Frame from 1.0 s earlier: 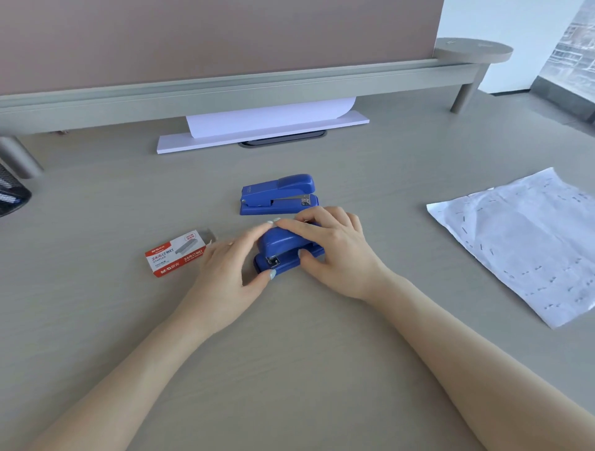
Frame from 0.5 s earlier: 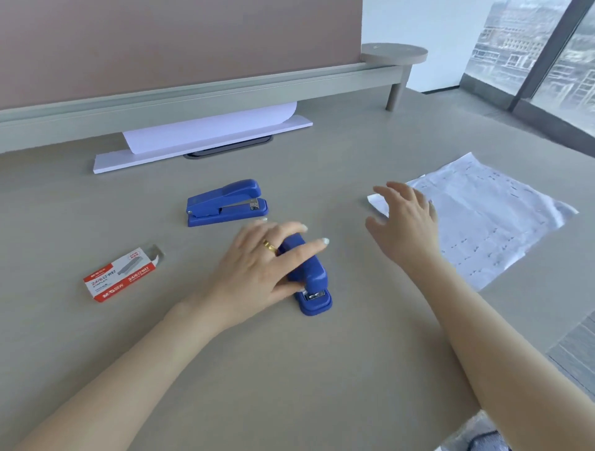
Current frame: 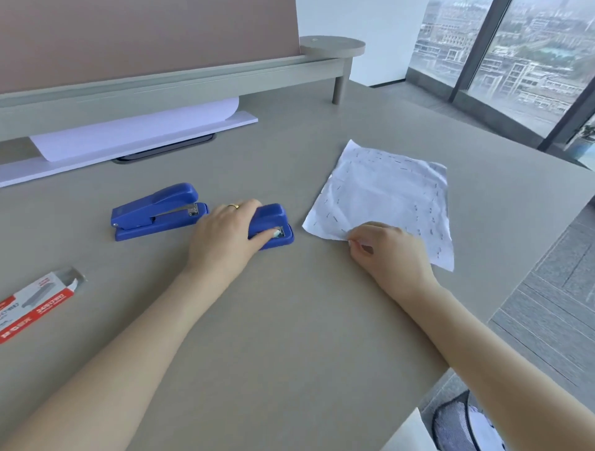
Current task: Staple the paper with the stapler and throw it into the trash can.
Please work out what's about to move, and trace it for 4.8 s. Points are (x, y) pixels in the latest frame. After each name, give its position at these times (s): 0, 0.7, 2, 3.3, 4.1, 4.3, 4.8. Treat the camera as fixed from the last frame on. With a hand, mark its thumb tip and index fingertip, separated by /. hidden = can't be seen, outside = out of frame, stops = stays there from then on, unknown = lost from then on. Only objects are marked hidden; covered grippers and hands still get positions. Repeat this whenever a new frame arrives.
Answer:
blue stapler: (257, 230) (253, 234) (268, 249) (262, 236) (230, 224) (207, 228) (207, 228)
white paper sheet with staples: (386, 200) (346, 201) (347, 203) (347, 203) (341, 199) (336, 198) (343, 217)
left hand: (273, 223)/(260, 210) (241, 195)/(251, 199) (234, 209)/(248, 212) (234, 205)/(245, 199) (215, 192)/(221, 184) (275, 221)/(274, 197) (322, 209)/(319, 194)
right hand: (358, 239)/(353, 247) (329, 243)/(324, 252) (292, 194)/(264, 189) (299, 204)/(302, 185) (317, 233)/(306, 238) (355, 215)/(355, 238) (399, 227)/(386, 235)

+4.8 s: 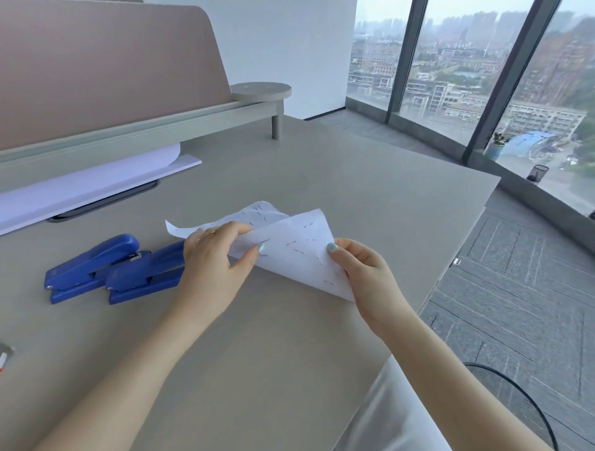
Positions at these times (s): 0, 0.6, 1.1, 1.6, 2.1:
white paper sheet with staples: (284, 244) (452, 221) (525, 265) (519, 376) (499, 406)
left hand: (257, 241)/(252, 227) (383, 215)/(383, 221) outside/(569, 314) (503, 326)/(498, 329) (483, 364)/(489, 362)
right hand: (325, 246)/(315, 256) (535, 242)/(573, 235) (556, 320)/(541, 307) (560, 404)/(540, 397) (545, 445)/(536, 448)

